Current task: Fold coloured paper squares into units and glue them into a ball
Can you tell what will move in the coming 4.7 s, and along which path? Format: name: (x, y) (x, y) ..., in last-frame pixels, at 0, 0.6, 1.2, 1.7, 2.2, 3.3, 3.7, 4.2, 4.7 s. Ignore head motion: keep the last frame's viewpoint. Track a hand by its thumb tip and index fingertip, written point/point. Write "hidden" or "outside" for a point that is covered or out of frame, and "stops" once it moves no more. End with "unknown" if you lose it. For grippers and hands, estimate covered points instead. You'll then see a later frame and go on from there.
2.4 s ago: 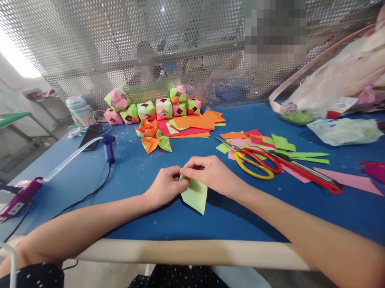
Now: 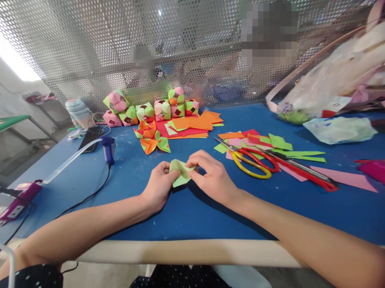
light green folded paper unit: (180, 173) (182, 172) (182, 174) (182, 175) (182, 175) (186, 183) (181, 172) stops
left hand: (182, 172)/(176, 170) (182, 172)/(176, 171) (182, 172)/(176, 172) (182, 173)/(177, 172) (185, 172)/(181, 171) (188, 175)/(182, 177) (180, 168)/(174, 171) (182, 168)/(181, 167) (178, 163)/(183, 162)
right hand: (193, 168)/(190, 171) (186, 167)/(185, 163) (186, 164)/(184, 176) (184, 166)/(181, 172) (186, 165)/(185, 175) (185, 169)/(183, 175) (187, 165)/(184, 168) (188, 166)/(185, 172) (188, 166)/(185, 172)

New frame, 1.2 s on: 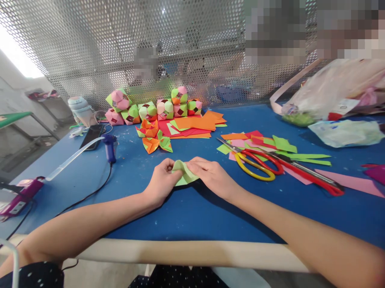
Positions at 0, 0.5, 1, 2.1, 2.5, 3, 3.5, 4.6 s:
light green folded paper unit: (185, 174) (185, 174) (184, 175) (188, 183) (184, 172) (184, 173) (184, 175) (182, 169)
left hand: (184, 171)/(178, 171) (185, 172)/(180, 172) (188, 172)/(183, 171) (190, 175)/(184, 177) (183, 168)/(177, 170) (185, 168)/(184, 166) (181, 163)/(186, 162) (181, 163)/(184, 160)
right hand: (188, 164)/(186, 176) (187, 166)/(183, 172) (189, 165)/(188, 175) (188, 169)/(185, 175) (190, 164)/(187, 167) (191, 166)/(188, 172) (190, 166)/(188, 172) (189, 165)/(184, 169)

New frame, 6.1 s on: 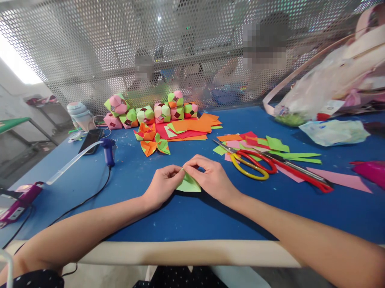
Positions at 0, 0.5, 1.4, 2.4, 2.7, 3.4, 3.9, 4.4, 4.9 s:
light green folded paper unit: (188, 184) (180, 171) (180, 174) (183, 178) (182, 179) (184, 177) (182, 177) (182, 180) (181, 181)
left hand: (187, 171)/(187, 178) (178, 164)/(178, 167) (181, 168)/(175, 170) (181, 167)/(185, 167) (179, 166)/(183, 163) (180, 167)/(187, 166) (183, 172)/(184, 173) stops
right hand: (186, 167)/(185, 173) (184, 166)/(184, 167) (186, 168)/(181, 163) (187, 168)/(187, 173) (187, 169)/(187, 175) (188, 168)/(188, 173) (187, 171)/(187, 176) (186, 171)/(187, 175) (184, 172)/(184, 175)

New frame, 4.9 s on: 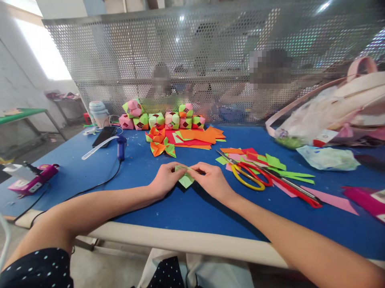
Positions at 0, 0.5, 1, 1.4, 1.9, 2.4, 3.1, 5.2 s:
light green folded paper unit: (186, 178) (186, 179) (188, 183) (189, 180) (189, 180) (189, 182) (187, 179) (174, 197)
left hand: (188, 170)/(190, 171) (188, 170)/(190, 168) (186, 174)/(187, 175) (188, 172)/(186, 175) (189, 173)/(186, 174) (189, 172)/(186, 176) (185, 174)/(182, 175) (169, 191)/(168, 191)

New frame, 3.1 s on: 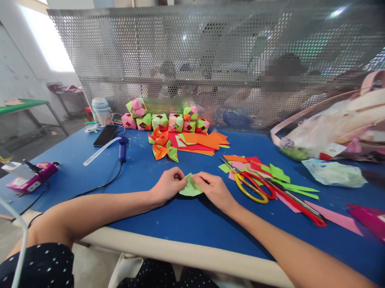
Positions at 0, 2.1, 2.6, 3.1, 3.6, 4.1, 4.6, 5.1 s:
light green folded paper unit: (190, 186) (176, 204) (183, 205) (187, 215) (186, 189) (188, 183) stops
orange paper squares: (202, 140) (202, 140) (202, 140) (202, 140) (202, 140) (202, 140) (197, 132) (199, 134)
left hand: (188, 181)/(185, 181) (172, 199)/(170, 198) (179, 198)/(174, 200) (190, 225)/(190, 226) (182, 186)/(181, 186) (186, 178)/(182, 179) (185, 179)/(180, 179) (185, 176)/(180, 178)

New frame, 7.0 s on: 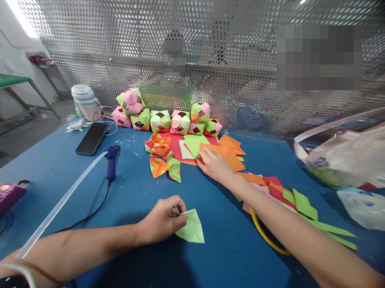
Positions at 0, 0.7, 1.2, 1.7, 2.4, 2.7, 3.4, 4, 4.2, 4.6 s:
light green folded paper unit: (192, 227) (176, 187) (163, 176) (156, 174) stops
red paper square: hidden (198, 149) (206, 154) (198, 201) (216, 201) (202, 215) (202, 218) (205, 227) (204, 227) (201, 225)
left hand: (191, 218)/(185, 217) (174, 183)/(173, 181) (166, 177)/(167, 170) (187, 197)/(182, 184) (187, 196)/(184, 179) (184, 189)/(184, 181) (184, 211)/(197, 196) (184, 213)/(197, 206) (182, 209)/(192, 206) (181, 203)/(188, 203)
right hand: (199, 159)/(199, 159) (213, 146)/(213, 150) (230, 157)/(233, 159) (227, 236)/(218, 231) (236, 215)/(235, 212) (226, 214)/(215, 218) (217, 210)/(217, 216) (218, 219)/(210, 222) (218, 222)/(207, 220) (215, 227)/(201, 222)

